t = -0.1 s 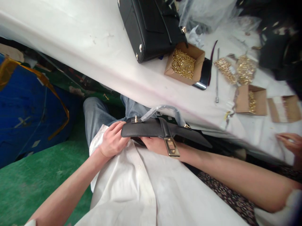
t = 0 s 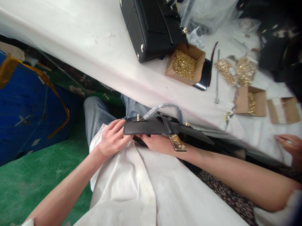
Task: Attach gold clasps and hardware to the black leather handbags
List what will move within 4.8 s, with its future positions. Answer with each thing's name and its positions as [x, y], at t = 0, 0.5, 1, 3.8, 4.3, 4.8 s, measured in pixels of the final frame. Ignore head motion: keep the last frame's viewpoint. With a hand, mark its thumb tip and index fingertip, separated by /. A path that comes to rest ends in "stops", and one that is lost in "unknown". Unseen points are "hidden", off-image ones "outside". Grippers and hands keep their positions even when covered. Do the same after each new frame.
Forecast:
black leather handbag: [157, 129] [153, 129] [154, 128] [159, 126] [158, 123] [167, 132]
left hand: [129, 133]/[131, 134] [129, 134]/[131, 136] [131, 134]/[132, 136] [136, 141]/[136, 144] [135, 138]/[141, 136] [137, 136]/[139, 142]
right hand: [142, 135]/[135, 135] [137, 133]/[133, 133] [137, 130]/[136, 132] unknown

